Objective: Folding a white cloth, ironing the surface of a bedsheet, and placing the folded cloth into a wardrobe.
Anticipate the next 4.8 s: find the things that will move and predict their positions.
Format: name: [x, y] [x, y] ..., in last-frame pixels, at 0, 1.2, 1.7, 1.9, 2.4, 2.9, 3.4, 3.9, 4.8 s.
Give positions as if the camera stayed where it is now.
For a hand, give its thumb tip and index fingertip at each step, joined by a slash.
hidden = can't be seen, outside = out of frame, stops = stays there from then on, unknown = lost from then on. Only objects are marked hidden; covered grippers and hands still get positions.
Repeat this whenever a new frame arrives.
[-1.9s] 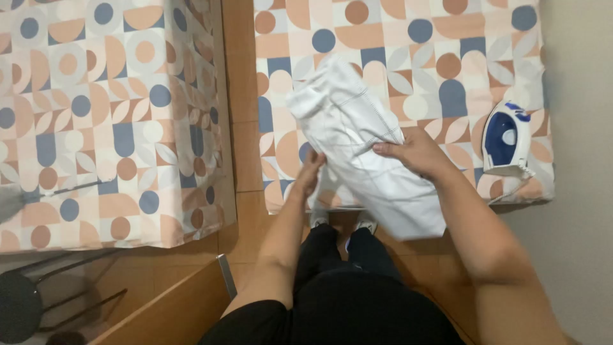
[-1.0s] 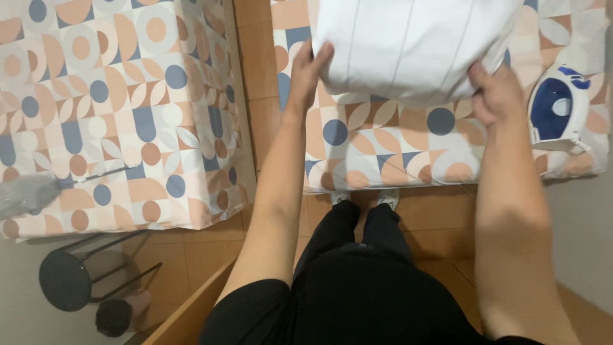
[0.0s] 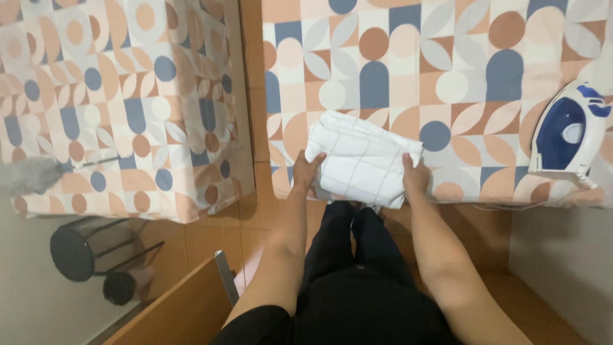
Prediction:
folded white checked cloth: [362, 160] [443, 256] outside outside [471, 341] [453, 231] [421, 180] [391, 156] [336, 130]
left hand: [325, 156]/[311, 156] [418, 190]/[420, 194] outside outside [425, 287]/[440, 257] [384, 205]/[390, 176] [354, 186]/[349, 158] [326, 164]/[323, 141] [278, 124]/[284, 103]
right hand: [407, 156]/[412, 159] [480, 317]/[509, 297] outside outside outside [516, 302]/[534, 258] [512, 199]/[507, 168] [477, 163]/[467, 140] [410, 151]/[417, 132]

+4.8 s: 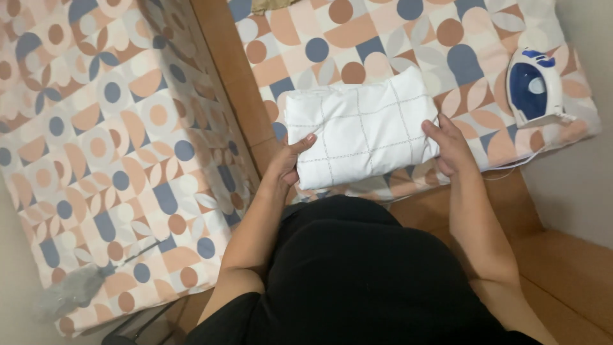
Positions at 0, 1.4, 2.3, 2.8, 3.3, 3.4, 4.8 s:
folded white checked cloth: [360, 129] [385, 112] [391, 105] [391, 105] [388, 103] [383, 90] outside
blue and white iron: [533, 86] [533, 86] [533, 86] [495, 111] [392, 181] [380, 184] [316, 103]
left hand: [315, 138]/[309, 125] [361, 131]/[374, 109] [382, 111]/[365, 65] [385, 113]/[368, 68] [360, 94]/[359, 89] [354, 79]/[349, 71] outside/[329, 4]
right hand: [425, 125]/[423, 113] [394, 181]/[413, 179] [519, 87]/[569, 74] [497, 119]/[517, 120] [393, 184]/[399, 192] [382, 186]/[388, 191] [306, 99]/[317, 108]

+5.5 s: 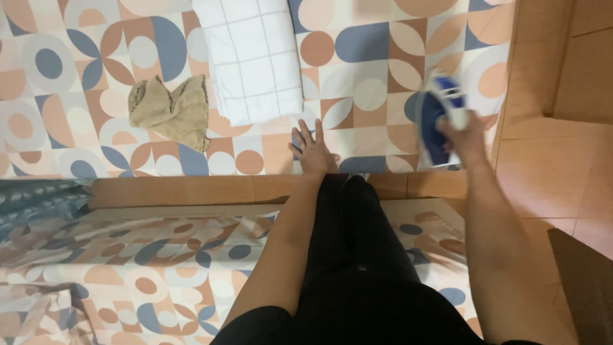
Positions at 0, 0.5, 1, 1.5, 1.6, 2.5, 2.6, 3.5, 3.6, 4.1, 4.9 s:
folded white checked cloth: [252, 56] [252, 56] [260, 56] [262, 57] [264, 58] [267, 61] [274, 65] [240, 81] [244, 79] [217, 37] outside
blue and white iron: [443, 120] [352, 76] [327, 110] [324, 109] [323, 105] [330, 50] [326, 86] [257, 59] [252, 77] [266, 66] [252, 97]
left hand: [340, 154]/[316, 116] [298, 122]/[279, 100] [244, 90]/[237, 93] [247, 80]/[221, 77] [249, 78]/[229, 74] [251, 83]/[244, 73] [255, 92]/[255, 82] [207, 99]/[213, 95] [209, 95]/[216, 91] [172, 44]/[171, 26] [215, 66]/[187, 46]
right hand: [441, 123]/[453, 111] [347, 79]/[365, 68] [322, 117]/[330, 117] [319, 111]/[329, 113] [320, 106]/[332, 107] [326, 46]/[343, 33] [325, 80]/[338, 60] [256, 50]/[273, 37] [252, 70]/[268, 54] [263, 65]/[284, 51] [249, 98]/[260, 76]

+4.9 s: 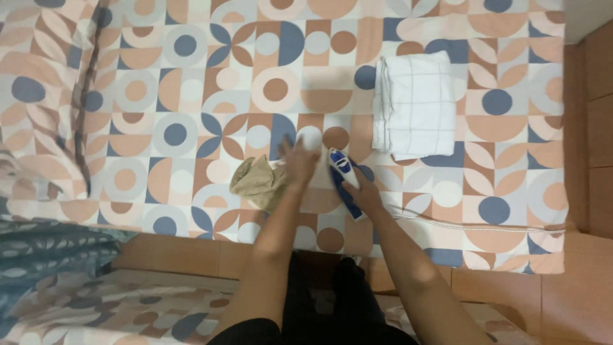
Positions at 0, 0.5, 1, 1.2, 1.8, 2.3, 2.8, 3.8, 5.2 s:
blue and white iron: [346, 182] [277, 187] [220, 167] [272, 149] [281, 107] [356, 67] [309, 112] [361, 102] [266, 68]
tan rag: [258, 181] [256, 185] [201, 189] [208, 180] [242, 146] [239, 138] [239, 138] [240, 138] [229, 145]
left hand: [320, 154]/[301, 138] [239, 186]/[237, 176] [207, 202]/[193, 190] [220, 192]/[214, 181] [283, 153]/[268, 125] [287, 152]/[261, 120] [287, 153]/[260, 122] [288, 152]/[262, 120] [253, 149]/[226, 117]
right hand: [345, 183]/[354, 166] [271, 190]/[280, 173] [212, 170]/[226, 154] [269, 146]/[286, 132] [276, 106]/[288, 89] [355, 56]/[368, 55] [306, 117]/[320, 103] [363, 93]/[379, 94] [261, 60]/[274, 59]

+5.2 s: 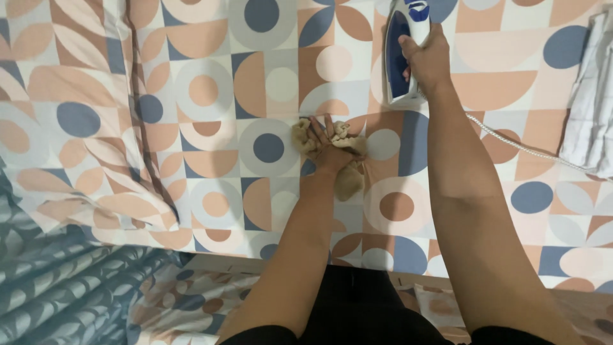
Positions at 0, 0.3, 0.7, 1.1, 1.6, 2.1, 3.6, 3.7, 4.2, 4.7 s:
blue and white iron: [405, 50] [355, 81] [409, 103] [345, 139] [288, 95] [336, 70] [452, 216] [459, 214] [351, 236] [274, 235]
tan rag: [333, 153] [331, 150] [330, 153] [283, 163] [282, 160] [278, 159] [309, 211] [308, 212] [293, 212] [229, 216]
left hand: [366, 157]/[324, 114] [364, 157]/[322, 116] [355, 153]/[327, 117] [290, 157]/[248, 140] [291, 159]/[250, 135] [289, 160]/[246, 134] [335, 234]/[326, 207] [330, 232]/[326, 209] [304, 234]/[302, 211] [242, 231]/[230, 213]
right hand: [401, 38]/[416, 32] [350, 82]/[366, 63] [407, 95]/[425, 89] [340, 141]/[349, 124] [278, 95]/[291, 87] [332, 62]/[352, 54] [447, 221]/[460, 222] [458, 220]/[471, 221] [351, 259]/[356, 239] [276, 255]/[283, 240]

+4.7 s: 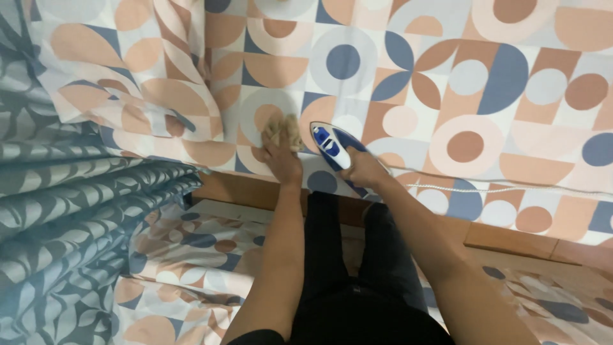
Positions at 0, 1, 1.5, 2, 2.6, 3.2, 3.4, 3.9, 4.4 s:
blue and white iron: [337, 153] [345, 57] [256, 134] [339, 125] [554, 172] outside outside outside outside
tan rag: [282, 134] [271, 131] [200, 121] [276, 117] [446, 158] [506, 169] [514, 168] [508, 169] [605, 173]
left hand: [291, 154]/[285, 129] [280, 148]/[267, 125] [216, 122]/[190, 114] [289, 134]/[271, 113] [440, 184]/[451, 153] [507, 196]/[527, 163] [525, 206]/[532, 161] [510, 191]/[531, 168] outside
right hand: [339, 174]/[345, 161] [337, 63]/[345, 54] [246, 151]/[249, 137] [340, 139]/[356, 126] [558, 169]/[565, 171] outside outside outside outside

